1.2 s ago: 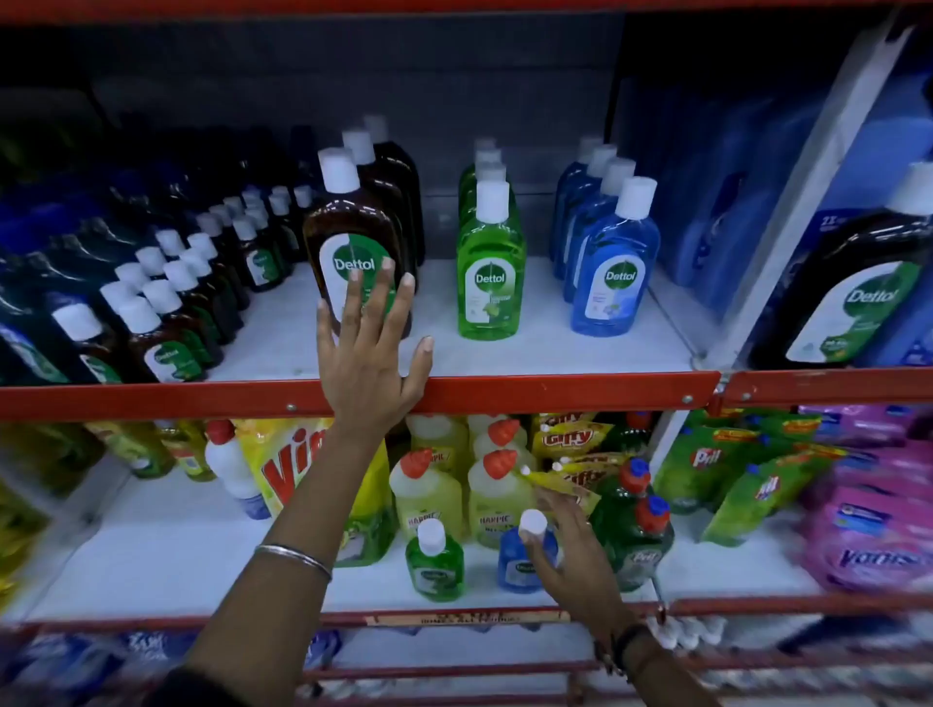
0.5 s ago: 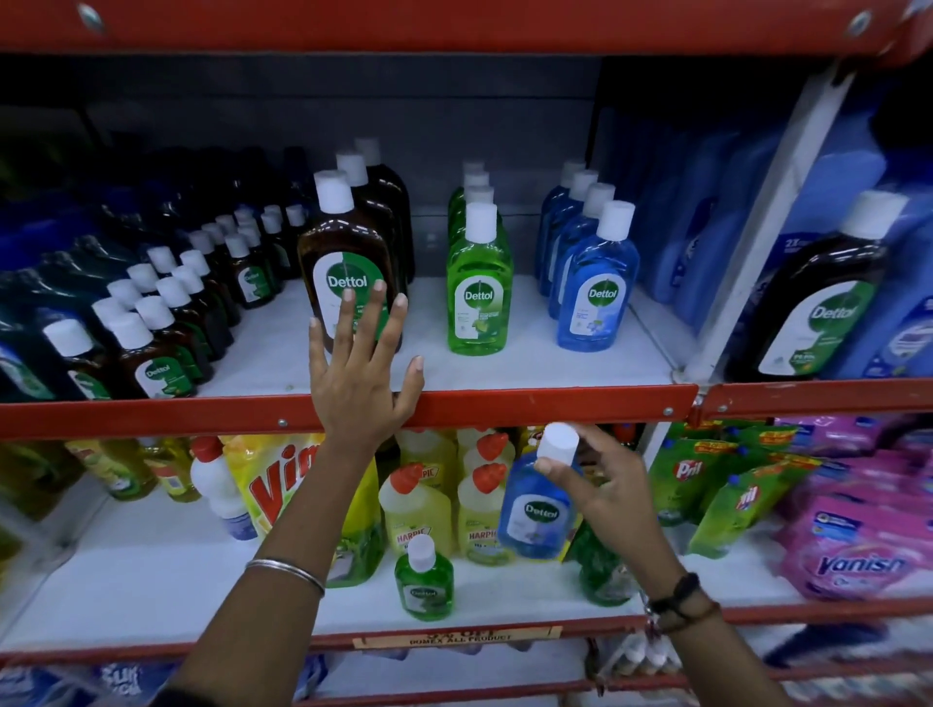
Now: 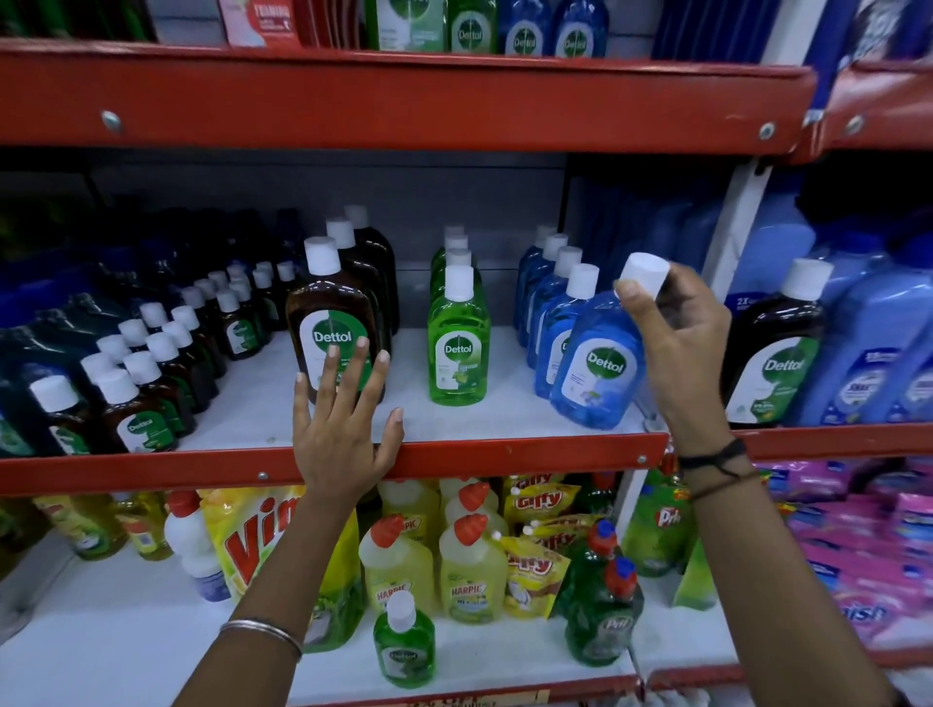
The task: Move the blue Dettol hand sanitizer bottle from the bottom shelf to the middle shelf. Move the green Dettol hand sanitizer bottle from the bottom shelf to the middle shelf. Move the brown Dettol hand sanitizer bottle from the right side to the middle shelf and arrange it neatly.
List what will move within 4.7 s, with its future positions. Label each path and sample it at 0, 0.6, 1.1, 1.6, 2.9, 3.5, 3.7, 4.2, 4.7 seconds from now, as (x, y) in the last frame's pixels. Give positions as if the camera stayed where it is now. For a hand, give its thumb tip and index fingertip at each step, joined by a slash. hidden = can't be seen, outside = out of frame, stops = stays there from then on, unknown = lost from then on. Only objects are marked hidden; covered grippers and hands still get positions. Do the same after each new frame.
blue Dettol bottle: (602, 357) (578, 368) stops
green Dettol bottle: (404, 643) (404, 643) (404, 643) (400, 641) (459, 375) stops
large brown Dettol bottle: (773, 356) (773, 356) (773, 356) (773, 356) (773, 356) (773, 356) (771, 360) (790, 354) (607, 395)
left hand: (394, 400)/(376, 345) (391, 401)/(374, 347) (360, 409)/(345, 359) (359, 411)/(346, 359) (359, 412)/(345, 360) (358, 413)/(344, 361) (355, 412)/(341, 361) (357, 417)/(337, 365) (267, 406)/(245, 354)
right hand: (622, 281)/(629, 267) (576, 310)/(585, 287) (486, 498)/(486, 469) (391, 630)/(396, 592) (453, 315)/(469, 294) (813, 269)/(823, 256) (786, 282)/(814, 258) (815, 277)/(857, 252) (615, 256)/(663, 228)

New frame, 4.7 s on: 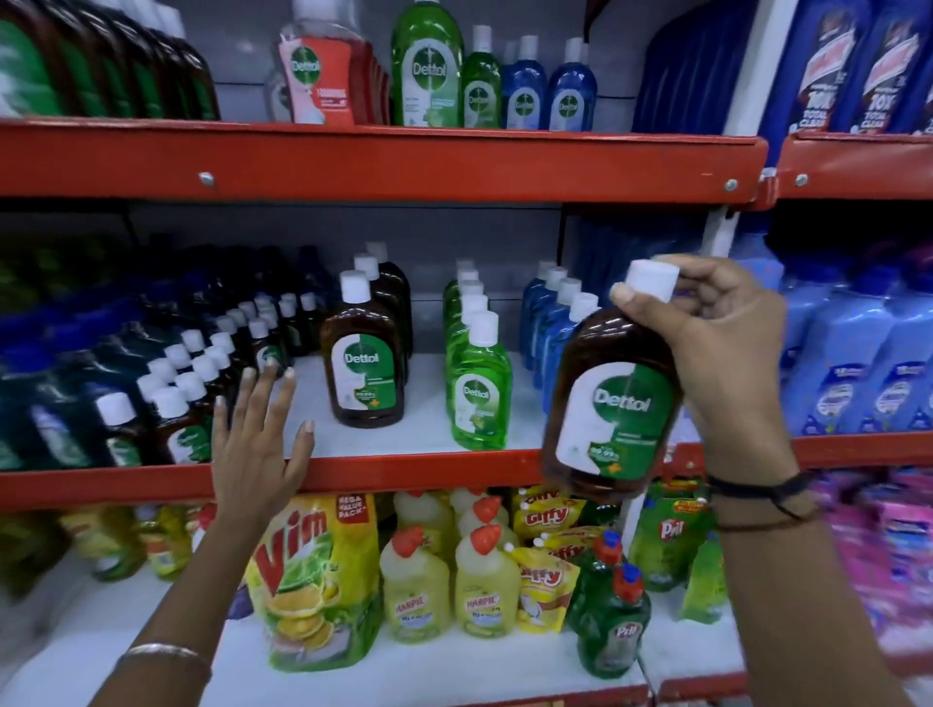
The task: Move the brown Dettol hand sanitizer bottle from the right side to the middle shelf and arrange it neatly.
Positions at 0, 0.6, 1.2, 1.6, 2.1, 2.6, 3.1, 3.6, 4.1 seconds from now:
large brown Dettol bottle: (614, 398) (348, 368) (353, 382) stops
left hand: (305, 420)/(285, 373) (282, 428)/(268, 379) (282, 414)/(275, 371) (281, 379)/(303, 350) (271, 381)/(295, 349) (425, 374)/(450, 347) (422, 373)/(450, 348) (448, 383)/(458, 355) (540, 363)/(560, 343)
right hand: (616, 284)/(654, 262) (322, 286)/(356, 267) (357, 310)/(377, 287) (408, 381)/(401, 371) (415, 379)/(397, 372) (532, 399)/(541, 368) (553, 382)/(506, 371) (575, 386)/(551, 364) (648, 391)/(620, 374)

